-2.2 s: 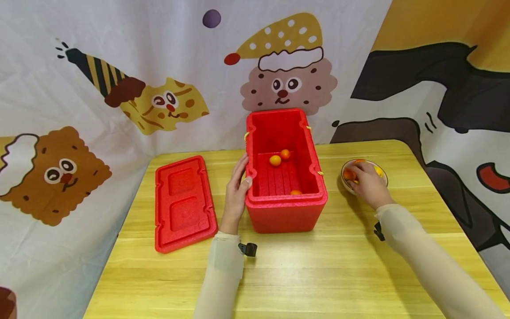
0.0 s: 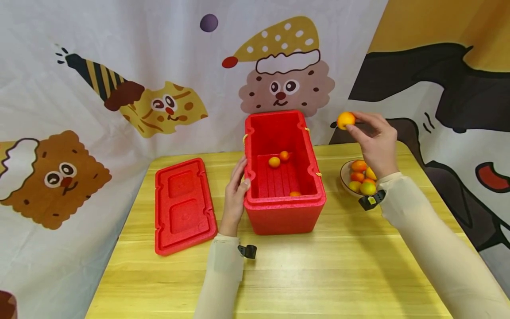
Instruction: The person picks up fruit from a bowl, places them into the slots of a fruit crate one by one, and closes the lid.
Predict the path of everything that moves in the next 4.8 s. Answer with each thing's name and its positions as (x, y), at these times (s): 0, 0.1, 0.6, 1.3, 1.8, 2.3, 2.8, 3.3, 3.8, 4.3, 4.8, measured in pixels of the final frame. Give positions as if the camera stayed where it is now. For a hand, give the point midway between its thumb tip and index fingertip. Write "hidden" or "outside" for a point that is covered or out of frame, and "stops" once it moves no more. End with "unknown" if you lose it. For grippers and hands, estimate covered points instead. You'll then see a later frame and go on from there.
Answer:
yellow-orange small fruit: (346, 121) (341, 118) (309, 98) (282, 100) (271, 154) stops
right hand: (353, 119) (347, 115) (314, 94) (284, 97) (283, 104) (290, 105) (311, 113) (325, 128) (346, 142) (365, 157) (375, 168)

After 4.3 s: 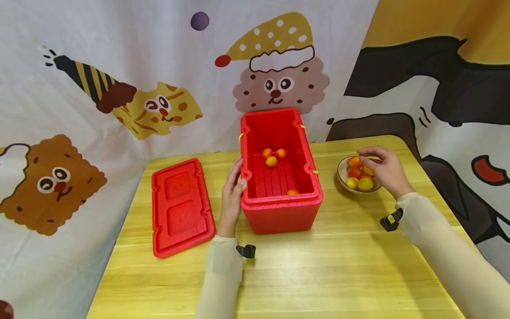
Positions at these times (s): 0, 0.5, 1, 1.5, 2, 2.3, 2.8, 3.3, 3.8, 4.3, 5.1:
yellow small fruit: (368, 170) (368, 170) (367, 168) (364, 167) (361, 170) (360, 170) (363, 168) (365, 158) (358, 146) (354, 134) (324, 107)
right hand: (362, 154) (372, 165) (373, 170) (369, 168) (366, 170) (365, 174) (365, 168) (369, 156) (362, 145) (358, 131) (328, 104)

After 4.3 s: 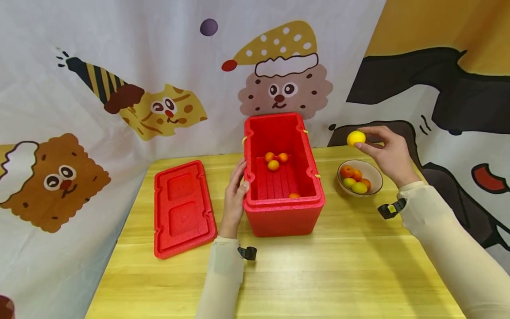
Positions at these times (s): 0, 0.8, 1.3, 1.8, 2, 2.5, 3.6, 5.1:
yellow small fruit: (356, 139) (328, 112) (311, 102) (288, 107) (286, 109) (283, 142) (261, 164) (261, 164)
right hand: (360, 136) (331, 109) (313, 97) (289, 102) (286, 105) (286, 109) (307, 111) (351, 151)

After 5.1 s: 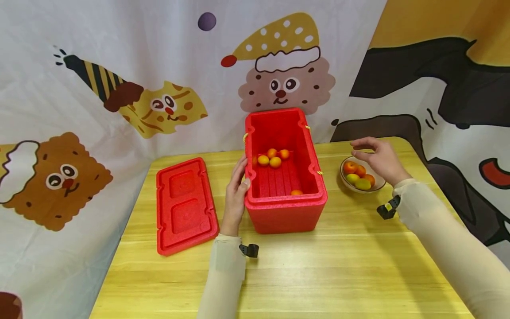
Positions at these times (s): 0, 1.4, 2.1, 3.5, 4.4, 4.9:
deep orange tangerine: (350, 167) (349, 168) (351, 165) (317, 103) (282, 107) (279, 108)
right hand: (355, 147) (350, 167) (352, 164) (320, 98) (284, 102) (280, 104)

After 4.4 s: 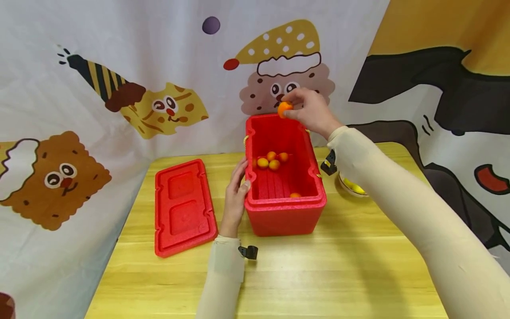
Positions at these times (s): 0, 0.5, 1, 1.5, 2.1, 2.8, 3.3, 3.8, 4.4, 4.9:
deep orange tangerine: (284, 110) (281, 111) (285, 157) (291, 163) stops
right hand: (285, 106) (281, 107) (285, 109) (286, 109) (299, 108) (341, 120) (366, 139) (367, 159) (361, 180) (358, 186)

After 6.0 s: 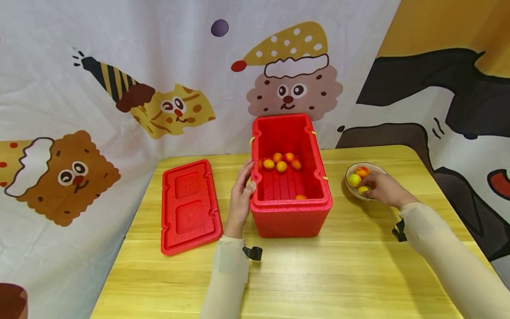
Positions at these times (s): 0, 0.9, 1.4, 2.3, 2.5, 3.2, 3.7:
small yellow lemon: (363, 190) (370, 166) (360, 136) (307, 112) (299, 114) (291, 124) (283, 157)
right hand: (363, 190) (373, 164) (366, 132) (309, 108) (300, 110) (291, 120) (293, 118)

